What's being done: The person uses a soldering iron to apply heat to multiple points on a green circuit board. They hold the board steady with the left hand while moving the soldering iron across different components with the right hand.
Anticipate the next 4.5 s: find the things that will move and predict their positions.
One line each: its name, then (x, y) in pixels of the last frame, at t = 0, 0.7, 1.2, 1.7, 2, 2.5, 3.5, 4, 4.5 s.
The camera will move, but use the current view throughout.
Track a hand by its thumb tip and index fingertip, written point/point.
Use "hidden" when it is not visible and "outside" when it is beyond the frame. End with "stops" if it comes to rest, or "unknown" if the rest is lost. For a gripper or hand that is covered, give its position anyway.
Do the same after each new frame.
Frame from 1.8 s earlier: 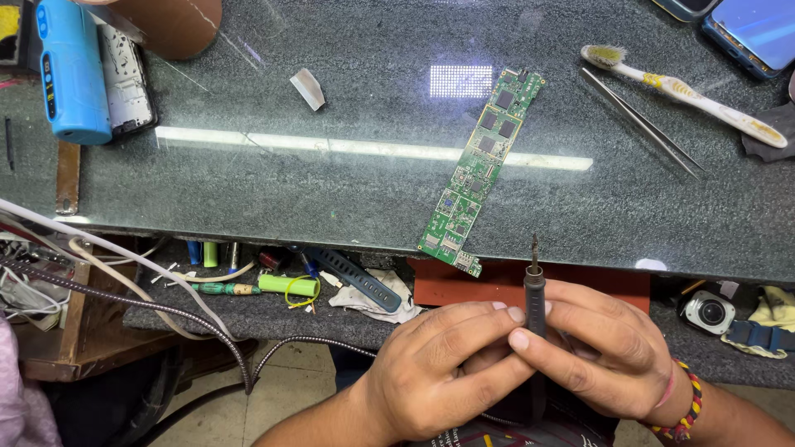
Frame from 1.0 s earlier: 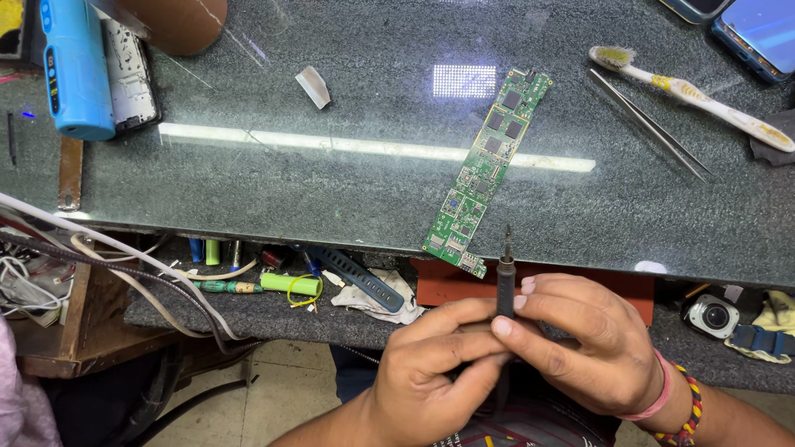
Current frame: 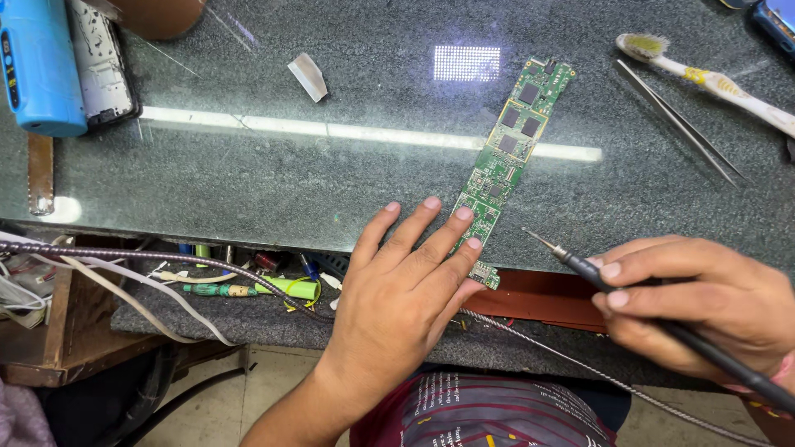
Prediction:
long green circuit board: (501, 169) (500, 166) (498, 167) (499, 166) (494, 165) (492, 163) (490, 163) (489, 163) (490, 191)
black soldering iron: (671, 325) (617, 340) (614, 341) (619, 337) (626, 345) (622, 343) (623, 346) (623, 345) (660, 313)
left hand: (476, 288)/(475, 245) (462, 279)/(470, 243) (462, 278)/(470, 243) (469, 282)/(472, 243) (486, 297)/(468, 243) (484, 294)/(466, 244) (483, 294)/(465, 244) (483, 294)/(465, 246) (468, 318)/(455, 264)
right hand: (597, 310)/(609, 292) (583, 333)/(571, 317) (582, 332)/(570, 315) (579, 328)/(576, 319) (586, 347)/(588, 334) (584, 345)/(588, 335) (601, 356)/(588, 335) (597, 356)/(589, 334) (608, 298)/(638, 292)

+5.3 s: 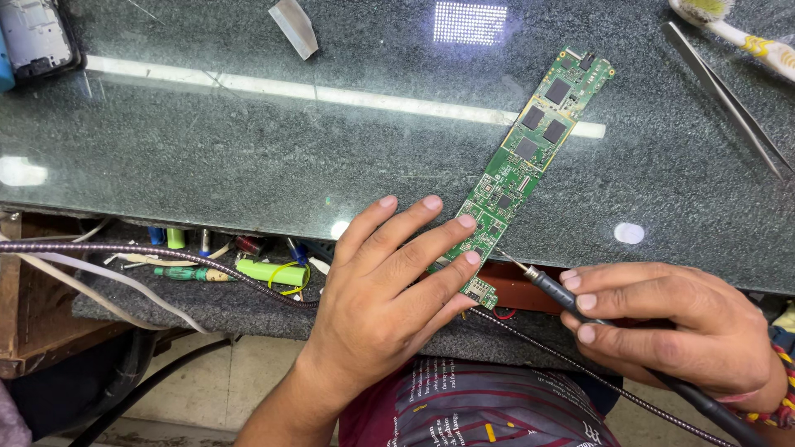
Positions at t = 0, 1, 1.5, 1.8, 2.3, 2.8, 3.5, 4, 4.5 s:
long green circuit board: (515, 174) (516, 173) (515, 173) (518, 176) (503, 161) (504, 151) stops
black soldering iron: (624, 345) (649, 326) (653, 328) (651, 329) (651, 356) (651, 362) (646, 356) stops
left hand: (470, 303)/(473, 261) (471, 301)/(474, 257) (472, 300)/(474, 258) (475, 304)/(476, 257) (491, 306)/(471, 245) (489, 296)/(469, 239) stops
right hand: (575, 333)/(588, 331) (596, 312)/(624, 289) (593, 307)/(626, 287) (591, 309)/(624, 295) (588, 334)/(611, 325) (582, 352)/(599, 336) (580, 346)/(597, 335) stops

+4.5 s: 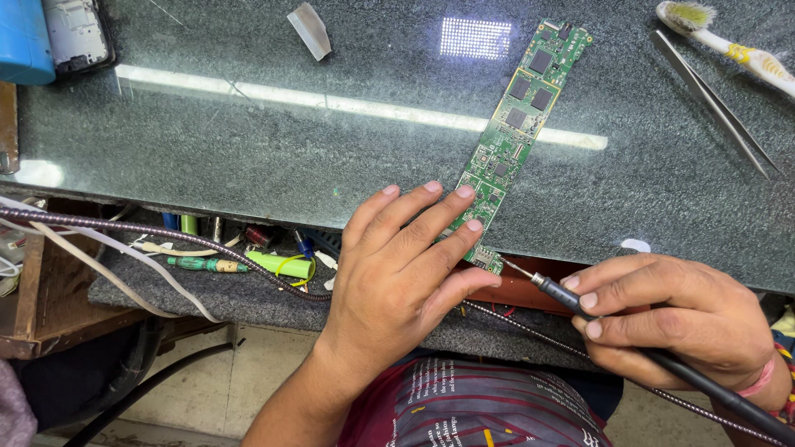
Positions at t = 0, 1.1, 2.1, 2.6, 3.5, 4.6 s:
long green circuit board: (508, 144) hidden hidden (507, 145) (503, 154) (521, 185)
black soldering iron: (645, 346) (646, 351) (645, 351) (644, 347) (661, 346) (671, 326)
right hand: (581, 335)/(599, 326) (581, 336)/(603, 328) (584, 339)/(602, 329) (579, 337)/(596, 324) (592, 328)/(614, 325) (603, 314)/(623, 308)

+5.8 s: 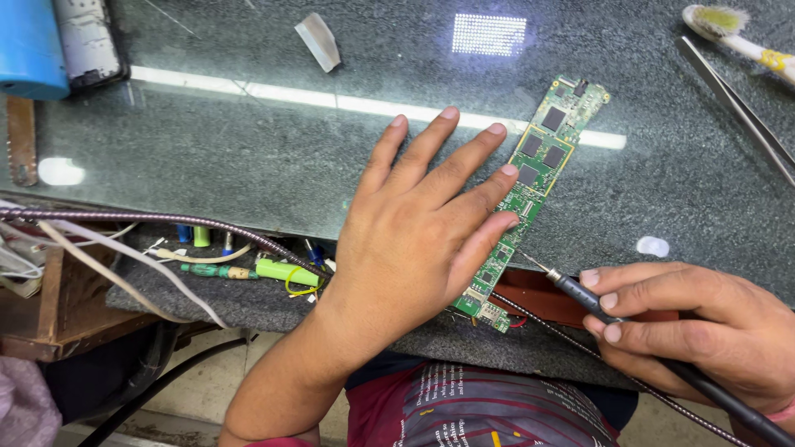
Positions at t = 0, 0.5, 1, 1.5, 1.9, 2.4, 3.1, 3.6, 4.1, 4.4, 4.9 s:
long green circuit board: (522, 201) (521, 201) (523, 203) (523, 201) (509, 241) (482, 284) stops
black soldering iron: (658, 350) (658, 350) (653, 347) (651, 345) (697, 327) (702, 318) (689, 321) (686, 321) (688, 321) (689, 320) (683, 315)
left hand: (512, 223)/(510, 173) (504, 218)/(510, 174) (505, 219)/(510, 178) (503, 218)/(510, 177) (491, 240)/(495, 222) (496, 271)/(514, 250) (508, 285)/(522, 252) stops
right hand: (597, 330)/(616, 328) (598, 333)/(615, 329) (594, 331)/(608, 328) (594, 332)/(604, 325) (635, 305)/(676, 307) (639, 296)/(679, 291) (627, 301)/(646, 291) (630, 302)/(638, 290) (627, 302)/(645, 289) (628, 299)/(656, 286) (626, 293)/(652, 282)

